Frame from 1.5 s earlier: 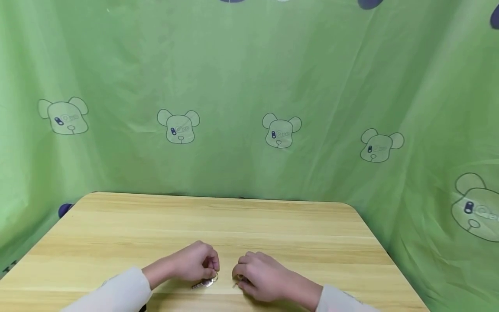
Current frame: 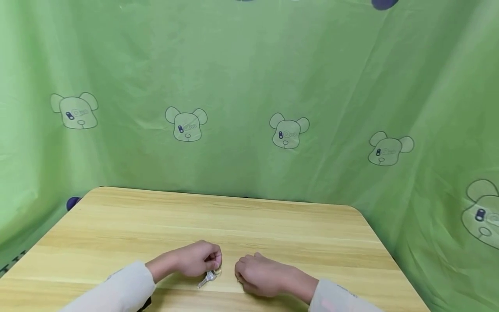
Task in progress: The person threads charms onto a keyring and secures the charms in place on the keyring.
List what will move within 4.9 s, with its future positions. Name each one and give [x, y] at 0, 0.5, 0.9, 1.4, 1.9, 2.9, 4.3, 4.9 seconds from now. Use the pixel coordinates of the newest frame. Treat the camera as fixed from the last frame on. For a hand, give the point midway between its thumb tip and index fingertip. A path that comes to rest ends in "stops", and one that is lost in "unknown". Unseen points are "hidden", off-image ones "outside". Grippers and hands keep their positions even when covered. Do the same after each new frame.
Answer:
silver key on a keyring: [211, 276] [215, 268] [216, 255] [220, 231] [222, 221] [225, 222] stops
left hand: [231, 264] [232, 257] [231, 245] [234, 225] [237, 214] stops
right hand: [254, 279] [253, 263] [254, 244] [249, 230] [248, 219] stops

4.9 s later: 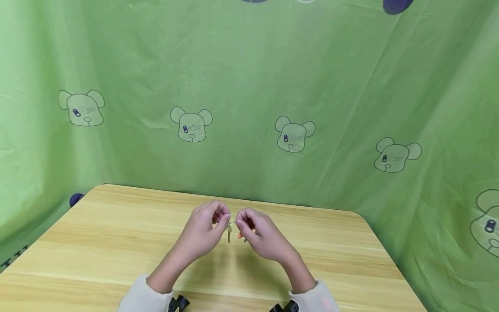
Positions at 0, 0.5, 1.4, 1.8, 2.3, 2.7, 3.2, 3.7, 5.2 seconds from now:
orange and blue figure charm: [242, 236] [243, 235] [245, 231] [246, 230] [239, 231] [241, 231] [241, 226] stops

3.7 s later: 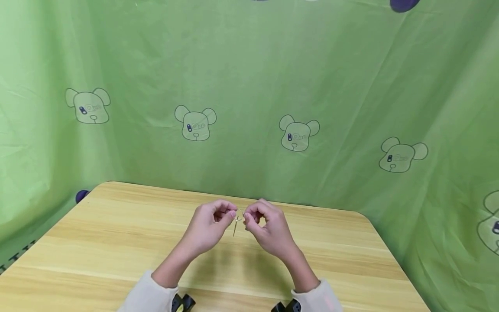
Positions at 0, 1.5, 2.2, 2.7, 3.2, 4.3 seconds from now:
silver key on a keyring: [236, 222] [232, 224] [228, 227] [228, 231] [230, 225] [230, 220]
left hand: [248, 212] [247, 213] [244, 220] [244, 223] [246, 213] [242, 212]
right hand: [258, 216] [256, 217] [253, 226] [252, 228] [254, 222] [253, 219]

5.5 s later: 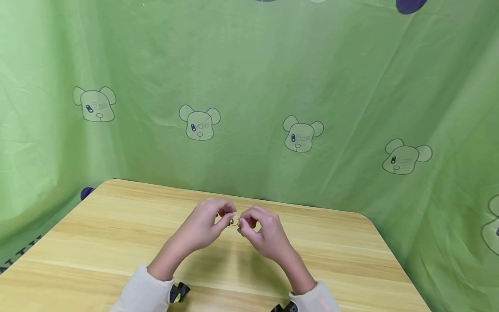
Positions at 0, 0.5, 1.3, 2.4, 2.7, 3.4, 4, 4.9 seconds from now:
silver key on a keyring: [232, 221] [239, 214] [241, 214] [242, 214] [242, 214] [242, 217] [244, 214] [239, 219]
right hand: [254, 221] [259, 217] [259, 216] [260, 215] [260, 215] [260, 217] [261, 213] [257, 219]

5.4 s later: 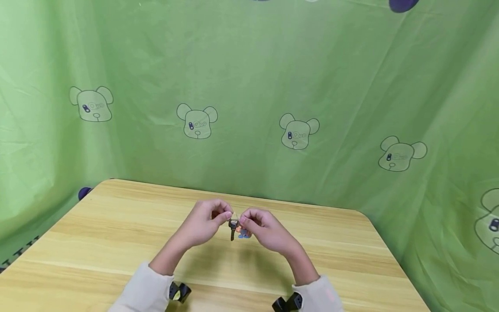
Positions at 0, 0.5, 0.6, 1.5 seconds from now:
silver key on a keyring: [233, 224] [229, 249] [229, 252] [226, 270]
orange and blue figure charm: [243, 231] [238, 255] [238, 259] [238, 273]
left hand: [244, 215] [237, 237] [236, 242] [237, 258]
right hand: [252, 222] [250, 248] [251, 253] [251, 264]

